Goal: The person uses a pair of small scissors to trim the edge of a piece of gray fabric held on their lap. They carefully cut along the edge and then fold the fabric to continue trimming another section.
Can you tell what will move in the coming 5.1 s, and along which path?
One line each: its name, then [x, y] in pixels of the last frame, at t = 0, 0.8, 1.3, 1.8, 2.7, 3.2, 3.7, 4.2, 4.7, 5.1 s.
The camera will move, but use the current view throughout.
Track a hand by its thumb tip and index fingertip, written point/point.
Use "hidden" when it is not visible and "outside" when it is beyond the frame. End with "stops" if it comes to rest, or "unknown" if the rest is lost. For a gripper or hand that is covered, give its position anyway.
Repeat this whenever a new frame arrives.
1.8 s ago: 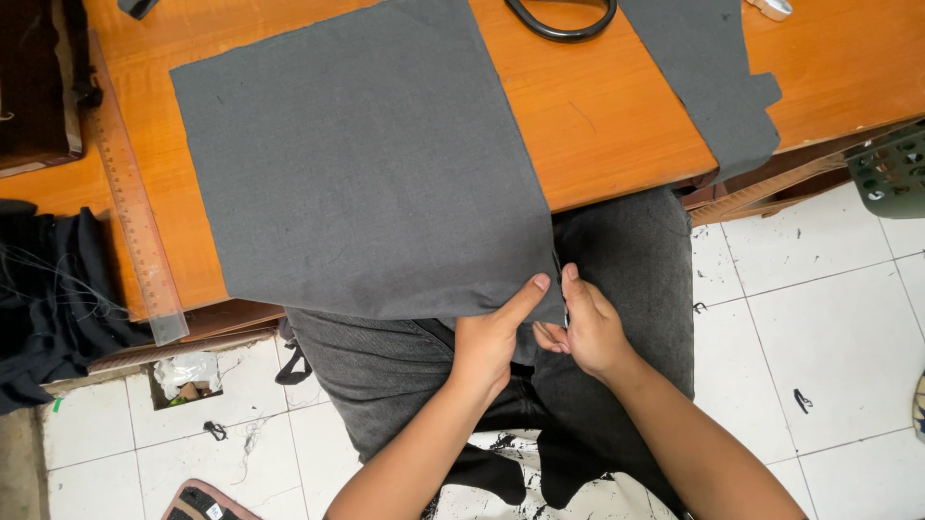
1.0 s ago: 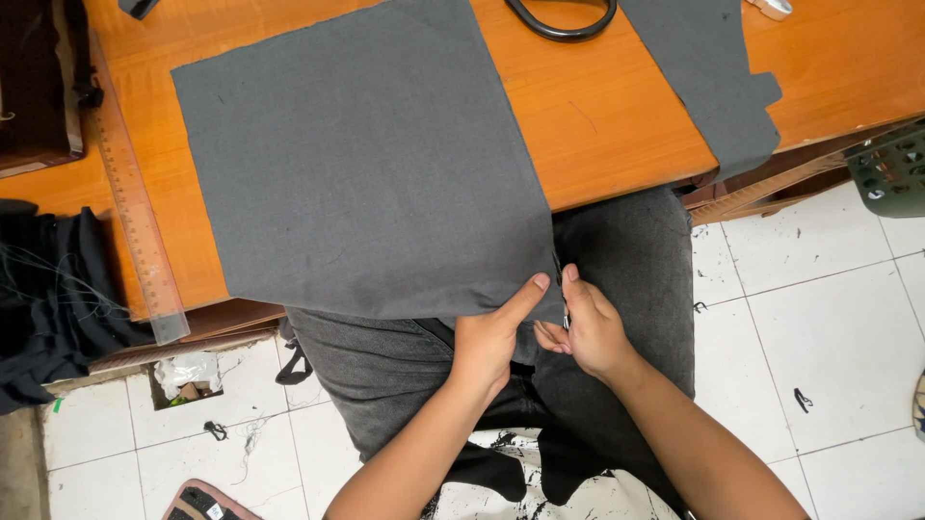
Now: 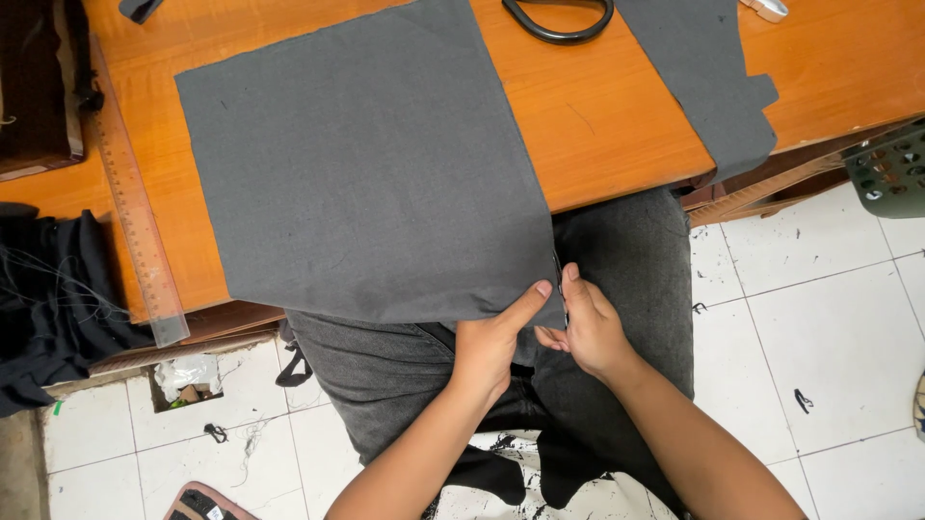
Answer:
left hand: [544, 280]/[528, 260] [545, 281]/[532, 268] [545, 280]/[535, 277] [545, 279]/[539, 286] [550, 285]/[544, 291] [552, 288]/[544, 293] [554, 290]/[544, 296] [556, 299]/[538, 279] [560, 309]/[534, 277] [563, 311]/[531, 275]

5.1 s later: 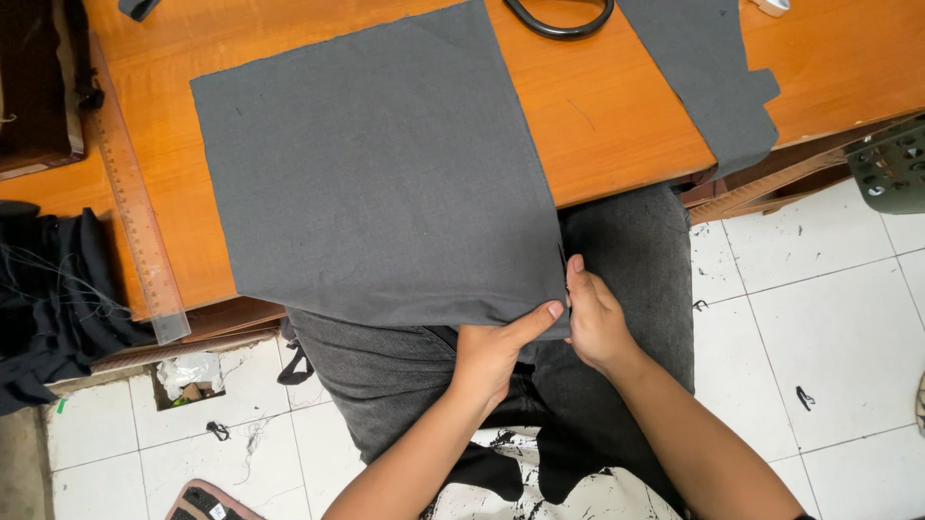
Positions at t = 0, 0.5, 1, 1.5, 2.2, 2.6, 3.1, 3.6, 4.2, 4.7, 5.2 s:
square gray fabric panel: [384, 182] [385, 183] [387, 186] [390, 188] [393, 191] [394, 191] [395, 194] stops
left hand: [565, 307]/[532, 271] [563, 313]/[529, 274] [566, 315]/[533, 275] [566, 316]/[533, 279] [570, 320]/[536, 281] [570, 322]/[538, 284] [571, 328]/[542, 287] [574, 331]/[544, 292] stops
right hand: [589, 257]/[568, 312] [589, 259]/[569, 304] [593, 261]/[569, 301] [594, 263]/[563, 300] [595, 265]/[563, 297] [599, 262]/[568, 294] [593, 260]/[557, 290] [594, 264]/[557, 290] [591, 254]/[547, 284] [597, 267]/[563, 296] [600, 268]/[565, 292]

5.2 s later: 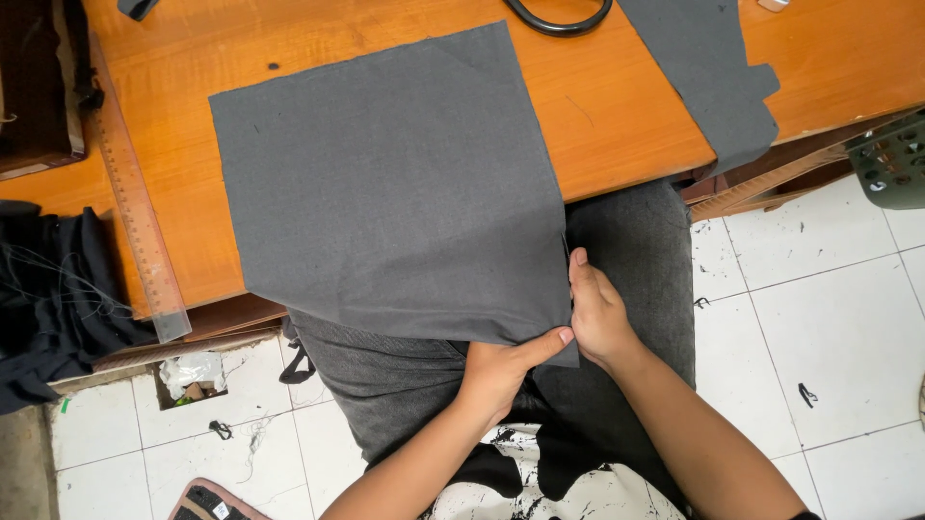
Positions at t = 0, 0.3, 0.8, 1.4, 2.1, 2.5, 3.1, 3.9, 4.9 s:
square gray fabric panel: [397, 196] [399, 198] [402, 200] [404, 202] [407, 205] [409, 208] [410, 211] [405, 201] [345, 146]
small black thread snips: [569, 264] [572, 264] [574, 263] [572, 263] [575, 260] [574, 259] [573, 256] [604, 261] [617, 274]
left hand: [572, 332]/[545, 292] [573, 335]/[546, 295] [576, 336]/[552, 299] [575, 339]/[553, 302] [580, 343]/[558, 307] [576, 347]/[557, 307] [574, 352]/[556, 309] [570, 342]/[553, 302] [454, 124]/[437, 40]
right hand: [600, 265]/[565, 290] [601, 263]/[564, 289] [599, 267]/[565, 295] [596, 262]/[558, 290] [599, 259]/[560, 285] [591, 249]/[558, 284] [588, 250]/[570, 290] [568, 279]/[594, 281] [576, 292]/[609, 293]

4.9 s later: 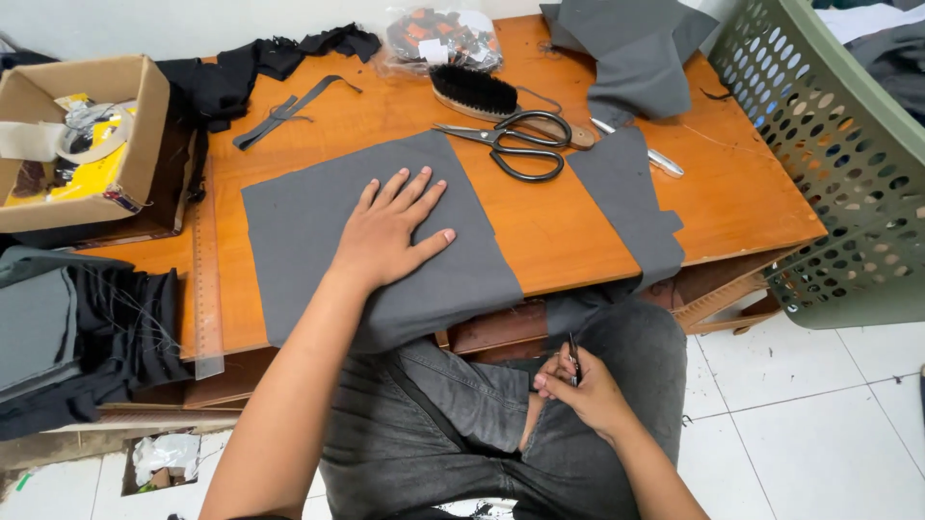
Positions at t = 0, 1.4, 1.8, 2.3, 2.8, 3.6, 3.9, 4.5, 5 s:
square gray fabric panel: [374, 243] [321, 227] [333, 232] [352, 252] [355, 278] [361, 272] [369, 261] [397, 229] [411, 194]
small black thread snips: [575, 360] [596, 345] [601, 344] [568, 357] [526, 354] [521, 337] [532, 318] [506, 157] [464, 110]
left hand: [451, 234]/[445, 183] [439, 245]/[411, 198] [461, 291]/[425, 214] [438, 333]/[466, 277] [466, 318]/[461, 288] [464, 276]/[463, 231] [470, 235]/[457, 197] [415, 138]/[412, 121] [407, 120]/[419, 113]
right hand: [543, 373]/[569, 376] [579, 340]/[589, 362] [587, 347]/[582, 360] [553, 361]/[530, 351] [503, 351]/[491, 359] [538, 325]/[513, 348] [551, 306]/[521, 335] [477, 186]/[503, 169] [442, 134]/[467, 117]

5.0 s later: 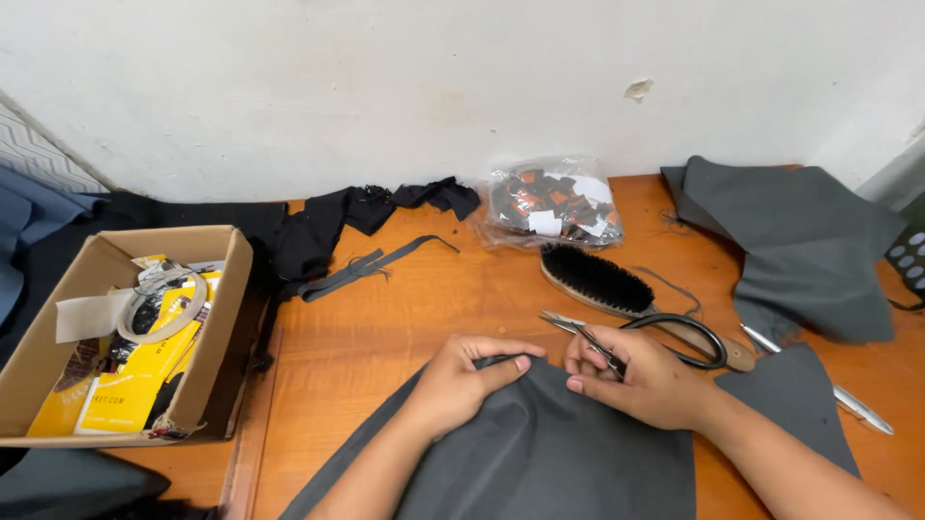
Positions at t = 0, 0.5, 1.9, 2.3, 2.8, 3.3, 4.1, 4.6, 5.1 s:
square gray fabric panel: [528, 469] [541, 468] [543, 481] stops
small black thread snips: [603, 352] [612, 354] [581, 363] stops
left hand: [531, 365]/[544, 351] [551, 388]/[545, 370] [573, 386]/[571, 361] stops
right hand: [569, 376]/[607, 365] [581, 384]/[619, 373] [598, 351]/[562, 356] [594, 354]/[564, 362] [592, 354]/[562, 360] [588, 352]/[579, 376] [586, 351]/[578, 374] [582, 350]/[584, 378] [586, 347]/[596, 383]

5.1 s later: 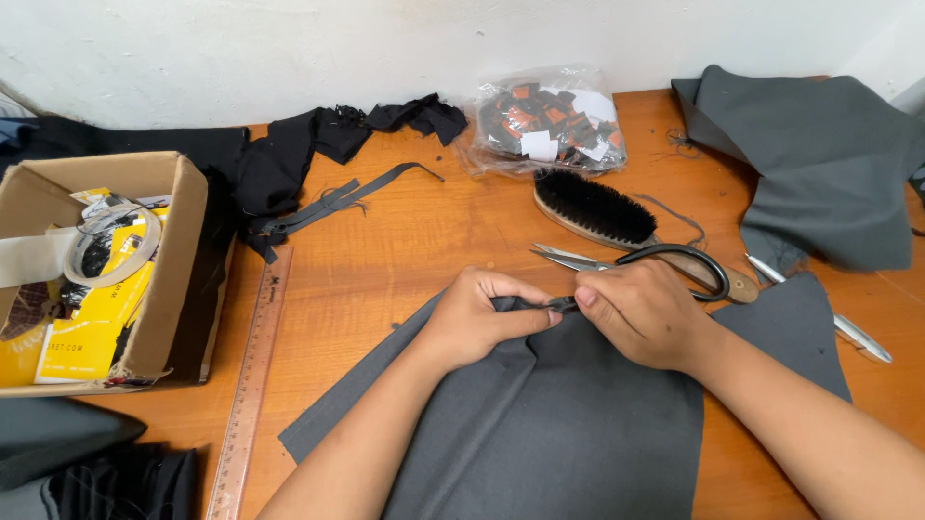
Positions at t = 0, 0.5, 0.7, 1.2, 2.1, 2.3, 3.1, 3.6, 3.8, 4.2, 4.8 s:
small black thread snips: [571, 302] [572, 301] [568, 303] [567, 302] [565, 307] [561, 308] [618, 276] [615, 278] [621, 264] [615, 266] [572, 287]
left hand: [561, 319]/[559, 300] [558, 318]/[558, 301] [559, 319]/[559, 302] [559, 321]/[559, 302] [563, 324]/[566, 308] [563, 323]/[566, 307] [551, 299]/[549, 282] [546, 299]/[546, 283] [545, 299]/[547, 285] [556, 309]/[557, 295] [559, 307]/[558, 291]
right hand: [583, 280]/[592, 318] [583, 279]/[590, 316] [580, 281]/[593, 318] [578, 280]/[597, 317] [577, 284]/[589, 320] [574, 288]/[583, 319] [567, 301]/[621, 297] [560, 302]/[614, 296] [565, 285]/[621, 284] [558, 291]/[612, 284] [590, 266]/[583, 314]

